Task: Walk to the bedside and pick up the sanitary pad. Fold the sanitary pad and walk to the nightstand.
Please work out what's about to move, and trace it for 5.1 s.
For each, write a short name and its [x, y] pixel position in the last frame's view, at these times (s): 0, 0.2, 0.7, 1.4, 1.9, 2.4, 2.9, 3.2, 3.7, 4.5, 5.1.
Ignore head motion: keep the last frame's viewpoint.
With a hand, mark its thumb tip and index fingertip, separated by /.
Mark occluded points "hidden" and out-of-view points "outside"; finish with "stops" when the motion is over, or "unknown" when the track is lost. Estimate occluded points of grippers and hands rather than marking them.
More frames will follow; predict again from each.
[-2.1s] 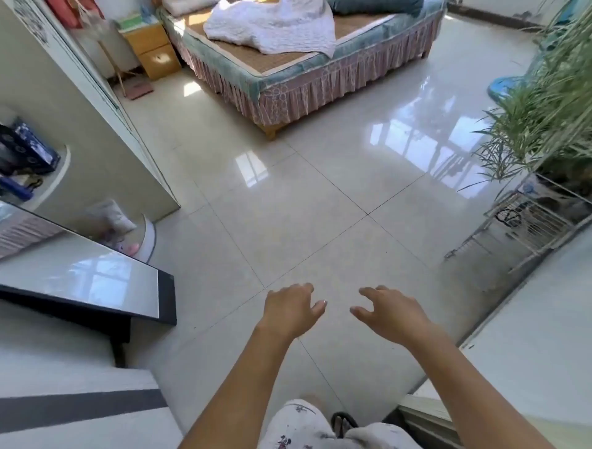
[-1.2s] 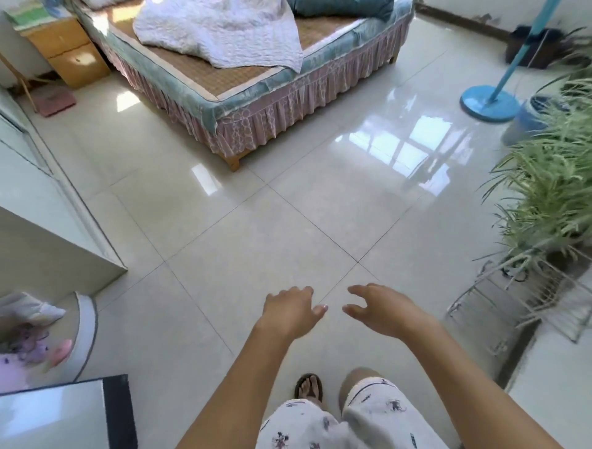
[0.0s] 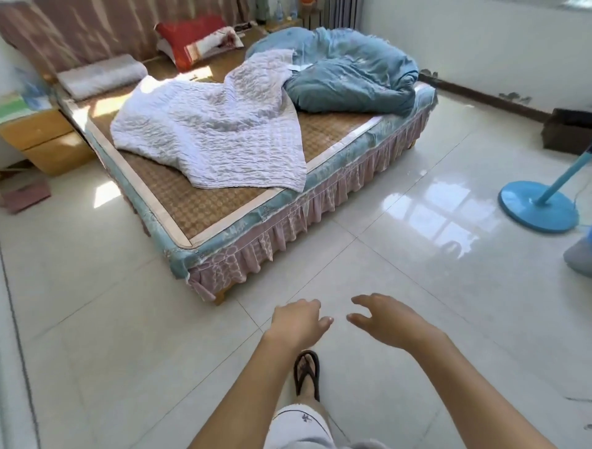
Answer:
white sanitary pad with floral back: [300, 68] [300, 68] [300, 68] [300, 68] [300, 68] [300, 68] [300, 68] [302, 68] [308, 52] [320, 13] [309, 45]
left hand: [328, 306]/[313, 301] [317, 246]/[306, 246] [333, 160]/[324, 166] [338, 90]/[332, 98] [333, 61]/[327, 69] [330, 52]/[325, 59] [324, 80]/[318, 83] [323, 85]/[317, 86] [321, 77]/[315, 77] [315, 21]/[312, 23] [297, 52]/[303, 50]
right hand: [345, 302]/[348, 288] [334, 241]/[339, 233] [345, 151]/[349, 152] [348, 86]/[349, 92] [341, 59]/[342, 65] [338, 50]/[336, 54] [311, 62]/[310, 63] [299, 67]/[301, 70] [306, 54]/[309, 56] [316, 15]/[315, 18] [293, 35]/[293, 43]

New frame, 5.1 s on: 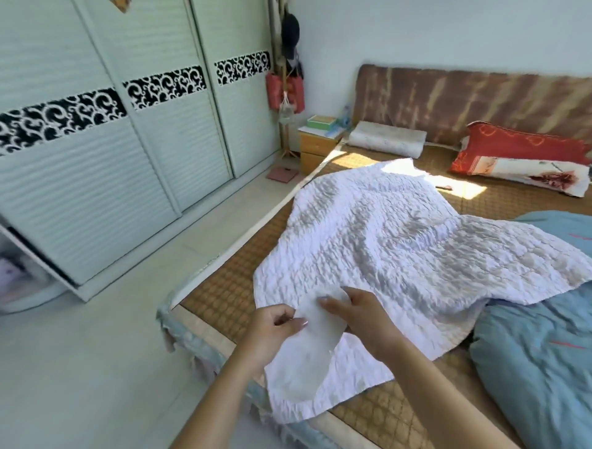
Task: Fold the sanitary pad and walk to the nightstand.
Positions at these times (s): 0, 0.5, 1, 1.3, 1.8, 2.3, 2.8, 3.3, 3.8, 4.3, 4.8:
white sanitary pad with floral back: [310, 343] [116, 293] [58, 227] [54, 193] [86, 160] [133, 142] [182, 117] [219, 108] [256, 100] [285, 94] [302, 105]
left hand: [306, 321]/[297, 333] [116, 302]/[125, 298] [61, 222]/[79, 225] [58, 194]/[71, 197] [88, 160]/[96, 161] [135, 139]/[137, 140] [182, 116]/[184, 119] [220, 106]/[221, 108] [256, 99]/[256, 99] [285, 92]/[285, 93] [301, 101]/[301, 104]
right hand: [320, 297]/[320, 304] [127, 259]/[129, 264] [69, 231]/[53, 225] [50, 201]/[53, 199] [101, 157]/[97, 162] [138, 143]/[138, 145] [188, 122]/[195, 125] [227, 112]/[234, 115] [262, 100]/[267, 104] [294, 94]/[297, 98] [311, 98]/[314, 101]

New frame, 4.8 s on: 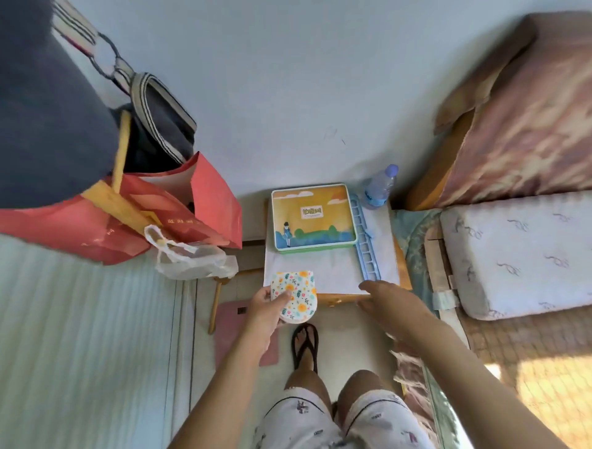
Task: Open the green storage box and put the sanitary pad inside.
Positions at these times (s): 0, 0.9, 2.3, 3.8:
white sanitary pad with floral back: [295, 296] [292, 279] stops
yellow illustrated box lid: [314, 217] [314, 217] [313, 213] [398, 261]
left hand: [290, 293]/[285, 289] [271, 253]/[271, 255] [271, 214]/[270, 216] [377, 275]/[364, 266]
right hand: [357, 293]/[359, 284] [349, 234]/[350, 233] [359, 208]/[360, 211] [431, 260]/[442, 264]

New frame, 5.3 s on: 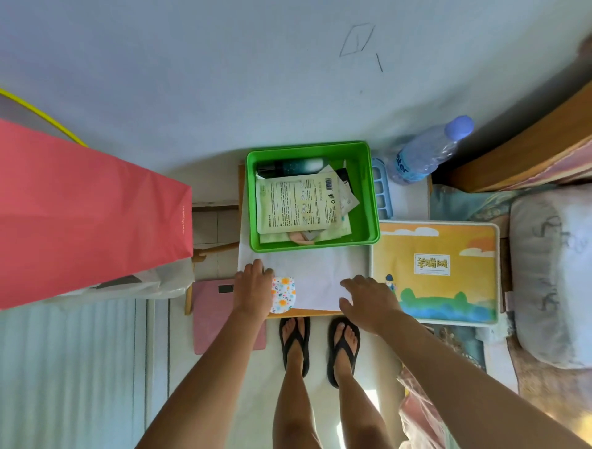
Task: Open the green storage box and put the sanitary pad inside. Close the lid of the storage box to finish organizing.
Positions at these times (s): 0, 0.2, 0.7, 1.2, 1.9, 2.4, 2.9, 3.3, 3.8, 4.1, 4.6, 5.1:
white sanitary pad with floral back: [281, 294] [294, 281] [306, 203] [303, 208] [303, 208] [303, 208] hidden hidden hidden hidden hidden hidden
yellow illustrated box lid: [434, 272] [434, 272] [434, 272] [434, 272] [447, 278] [372, 255] [317, 212] [311, 201] [313, 200] stops
left hand: [274, 290]/[269, 271] [291, 276]/[284, 275] [301, 207]/[292, 204] [357, 273]/[357, 271] [401, 282]/[396, 281] [317, 251]/[314, 241] [249, 212]/[248, 217] [247, 199]/[242, 192] [257, 203]/[251, 208] [256, 203]/[251, 211] [255, 202]/[251, 214] [235, 189]/[247, 207]
right hand: [341, 293]/[342, 279] [343, 284]/[344, 269] [361, 285]/[360, 270] [388, 300]/[386, 276] [428, 332]/[431, 288] [437, 279]/[458, 249] [389, 236]/[384, 232] [377, 224]/[381, 218] [377, 224]/[379, 225] [371, 219]/[370, 228] [373, 222]/[372, 232] [394, 191]/[386, 212]

